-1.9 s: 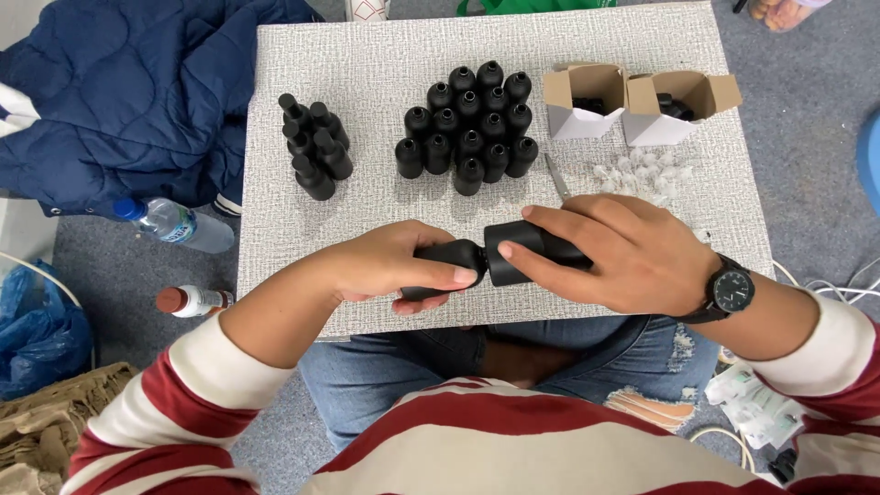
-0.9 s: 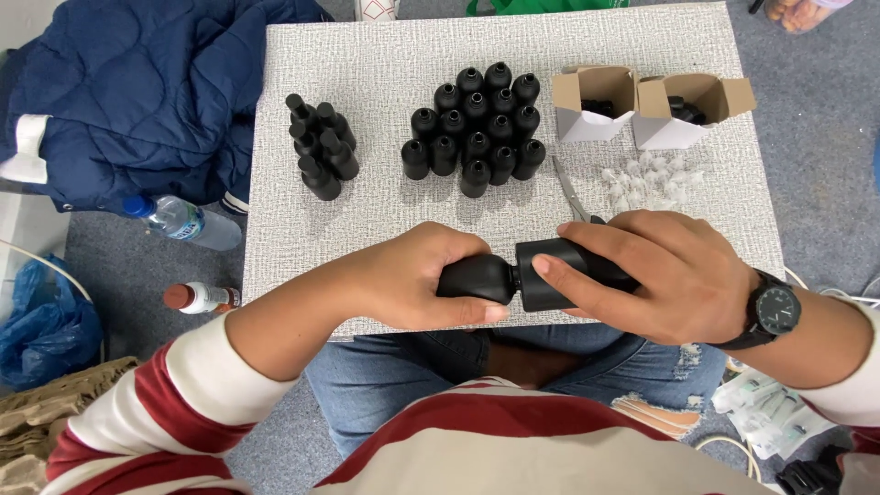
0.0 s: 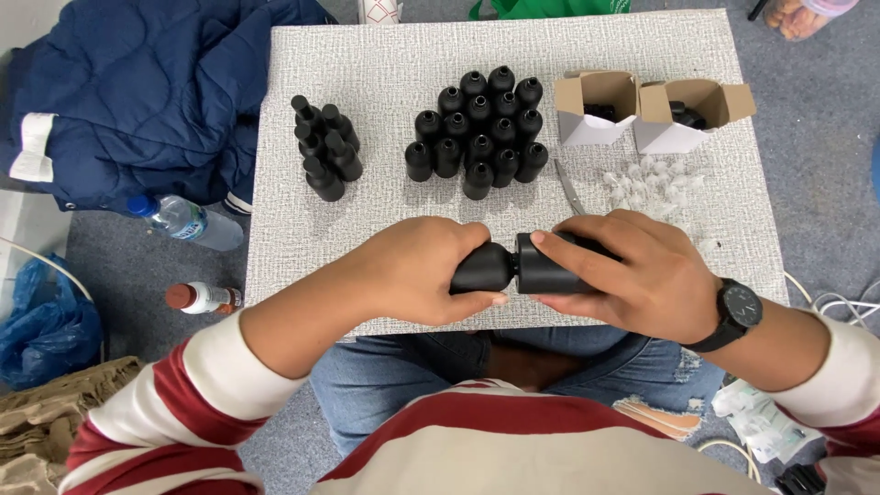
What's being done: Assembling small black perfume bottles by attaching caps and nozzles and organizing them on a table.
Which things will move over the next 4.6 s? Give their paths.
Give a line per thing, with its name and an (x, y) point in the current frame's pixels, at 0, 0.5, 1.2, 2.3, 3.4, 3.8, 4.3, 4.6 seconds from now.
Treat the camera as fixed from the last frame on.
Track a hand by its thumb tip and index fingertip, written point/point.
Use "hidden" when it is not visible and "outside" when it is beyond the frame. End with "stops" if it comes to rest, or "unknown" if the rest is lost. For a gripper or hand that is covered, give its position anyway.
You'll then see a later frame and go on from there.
small black perfume bottle: (478, 269) (474, 253) (487, 270) (461, 237) (511, 277) (484, 245) (448, 239) (461, 249)
black cylindrical pressing tool: (569, 263) (577, 235) (583, 259) (517, 241) (511, 232) (530, 248) (598, 231) (573, 234)
left hand: (489, 298)/(464, 269) (478, 258)/(485, 237) (501, 268)/(493, 266) (431, 230)/(477, 204) (488, 271)/(523, 248) (503, 275)/(490, 213) (471, 261)/(449, 216) (483, 272)/(465, 227)
right hand: (549, 293)/(540, 239) (567, 292)/(543, 205) (569, 305)/(556, 234) (492, 254)/(519, 222) (551, 253)/(526, 228) (497, 248)/(502, 211) (663, 209)/(630, 196) (638, 219)/(613, 200)

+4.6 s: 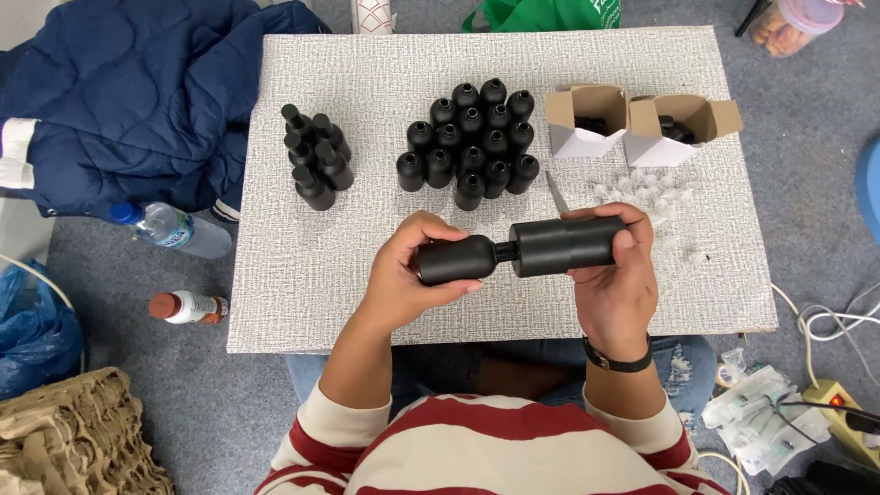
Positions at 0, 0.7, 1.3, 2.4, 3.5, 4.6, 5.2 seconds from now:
small black perfume bottle: (458, 260) (514, 271) (495, 274) (477, 249) (464, 260) (427, 248) (461, 288)
black cylindrical pressing tool: (568, 245) (570, 206) (541, 205) (515, 239) (521, 232) stops
left hand: (479, 283)/(462, 238) (535, 284)/(532, 265) (511, 280)/(511, 268) (451, 241)/(478, 229) (478, 279)/(472, 242) (411, 251)/(448, 233) (438, 286)/(481, 266)
right hand: (632, 231)/(607, 212) (633, 156)/(601, 144) (568, 152)/(560, 148) (534, 243)/(524, 209) (507, 258)/(518, 228) (583, 112)/(583, 115) (587, 105)/(582, 97)

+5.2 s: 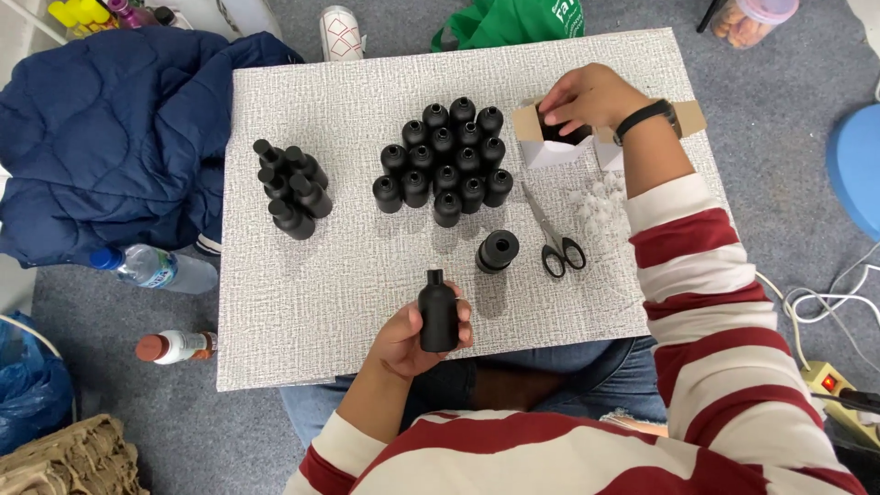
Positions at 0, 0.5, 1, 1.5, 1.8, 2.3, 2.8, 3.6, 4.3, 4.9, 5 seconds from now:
small black perfume bottle: (437, 315) (441, 302) (428, 290) (426, 295) (417, 297) (410, 292) (416, 294) (421, 290) (421, 307) stops
left hand: (413, 315)/(456, 291) (420, 285)/(456, 279) (409, 263)/(442, 269) (398, 270)/(441, 280) (390, 266)/(436, 282) (383, 263)/(425, 275) (392, 263)/(431, 277) (399, 264)/(439, 273) (398, 282)/(443, 285) stops
right hand: (550, 121)/(545, 113) (550, 122)/(543, 110) (546, 137)/(534, 132) (551, 136)/(540, 136) (546, 134)/(540, 132) (554, 130)/(551, 122) (564, 137)/(567, 122) (548, 136)/(558, 143) (560, 147)/(551, 133) (574, 129)/(562, 112) (581, 123)/(565, 108)

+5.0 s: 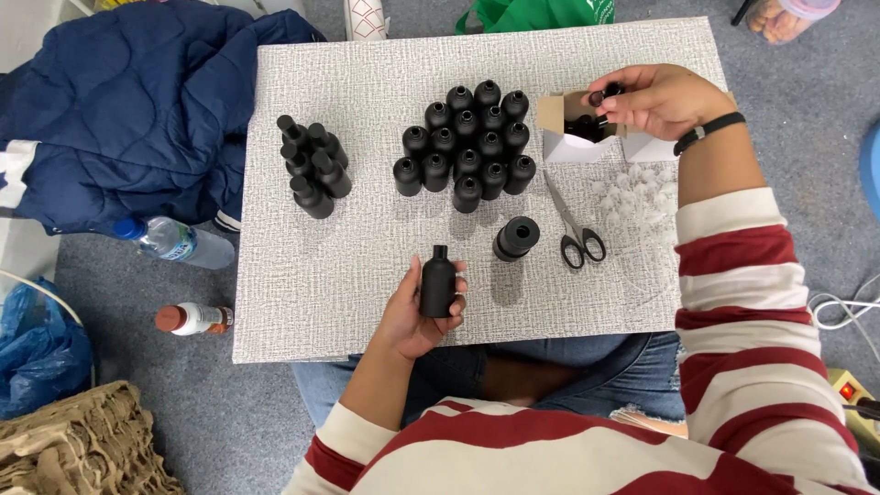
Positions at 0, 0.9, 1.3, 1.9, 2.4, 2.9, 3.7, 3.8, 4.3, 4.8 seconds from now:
small black perfume bottle: (437, 286) (478, 230) (413, 242) (397, 246) (410, 252) (377, 268) (410, 257) (417, 256) (440, 270) (441, 270)
black cylindrical pressing tool: (516, 238) (516, 238) (516, 238) (516, 238) (516, 227) (535, 214) stops
small black spray nozzle cap: (595, 99) (522, 181) hidden hidden hidden (416, 240) (471, 229) (486, 231) (509, 234) (514, 231)
bunch of small black caps: (613, 91) (548, 174) (585, 114) hidden hidden hidden hidden hidden hidden hidden
left hand: (413, 257)/(459, 263) (478, 209)/(510, 196) (409, 227)/(431, 218) (387, 229)/(412, 225) (405, 227)/(426, 233) (374, 258)/(389, 256) (425, 279)/(408, 236) (433, 280)/(416, 235) (456, 287)/(443, 243) (444, 275)/(444, 249)
right hand: (609, 103)/(593, 88) (533, 186)/(527, 160) (576, 131)/(576, 111) (591, 113)/(594, 99) (505, 249)/(523, 203) (502, 229)/(539, 209) (475, 241)/(473, 219) (492, 243)/(490, 216) (520, 245)/(517, 214) (530, 235)/(519, 223)

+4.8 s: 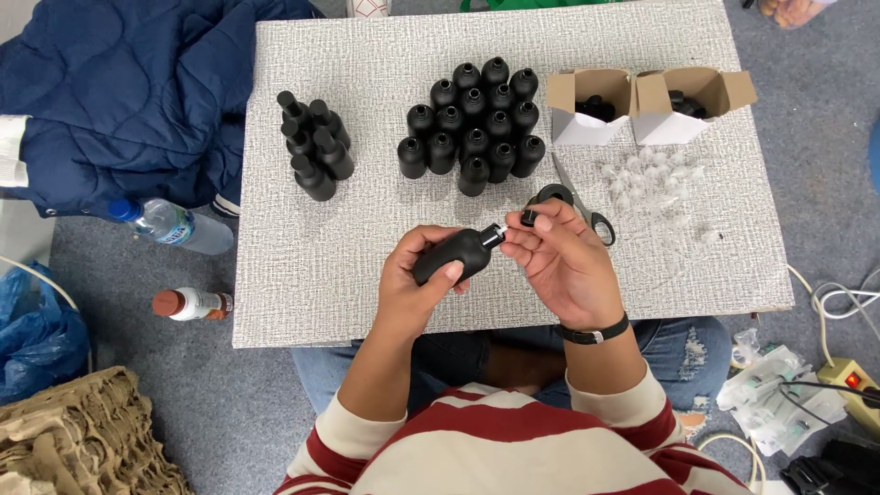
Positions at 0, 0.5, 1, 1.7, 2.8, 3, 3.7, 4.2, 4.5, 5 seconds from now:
small black spray nozzle cap: (528, 217) (529, 215) (520, 220) (521, 222) (517, 224) (522, 235) (506, 244) (508, 247) (508, 253) (506, 255)
left hand: (457, 262)/(456, 236) (470, 263)/(460, 238) (478, 256)/(461, 235) (491, 264)/(469, 228) (489, 264)/(471, 228) (484, 272)/(469, 233) (462, 262)/(455, 239) (461, 265)/(456, 240) (462, 271)/(454, 245) (461, 273)/(454, 249)
right hand: (545, 221)/(533, 209) (545, 217)/(529, 202) (536, 224)/(527, 206) (534, 223)/(529, 208) (526, 227)/(527, 210) (524, 239)/(527, 219) (504, 248)/(510, 240) (503, 247)/(510, 246) (503, 255)/(510, 253) (497, 256)/(506, 257)

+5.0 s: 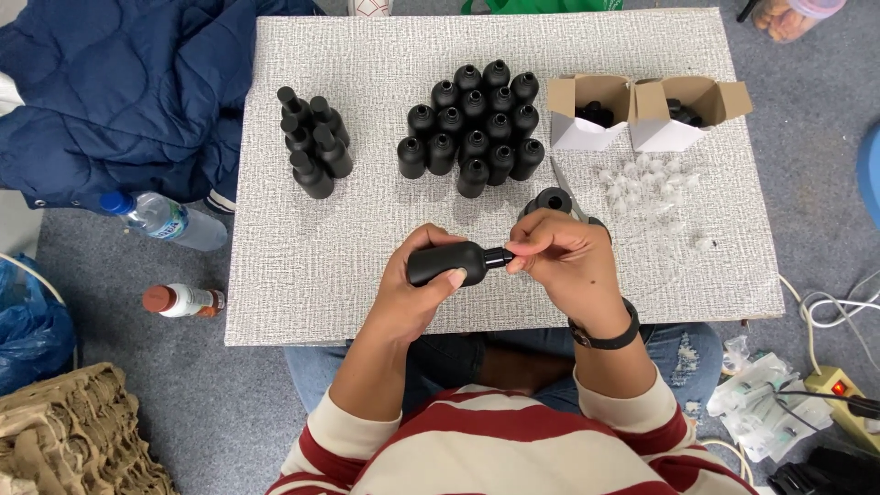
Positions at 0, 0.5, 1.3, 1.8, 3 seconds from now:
small black perfume bottle: (448, 264) (456, 253) (463, 260) (458, 270) (491, 241)
small black spray nozzle cap: (509, 256) (513, 240) (517, 249) (517, 274) (508, 196)
left hand: (463, 273)/(457, 249) (473, 279)/(462, 234) (481, 282)/(469, 241) (473, 295)/(469, 254) (469, 235)/(480, 233)
right hand: (500, 257)/(509, 258) (516, 246)/(517, 227) (517, 245)/(522, 245) (514, 272)/(516, 259) (497, 234)/(493, 199)

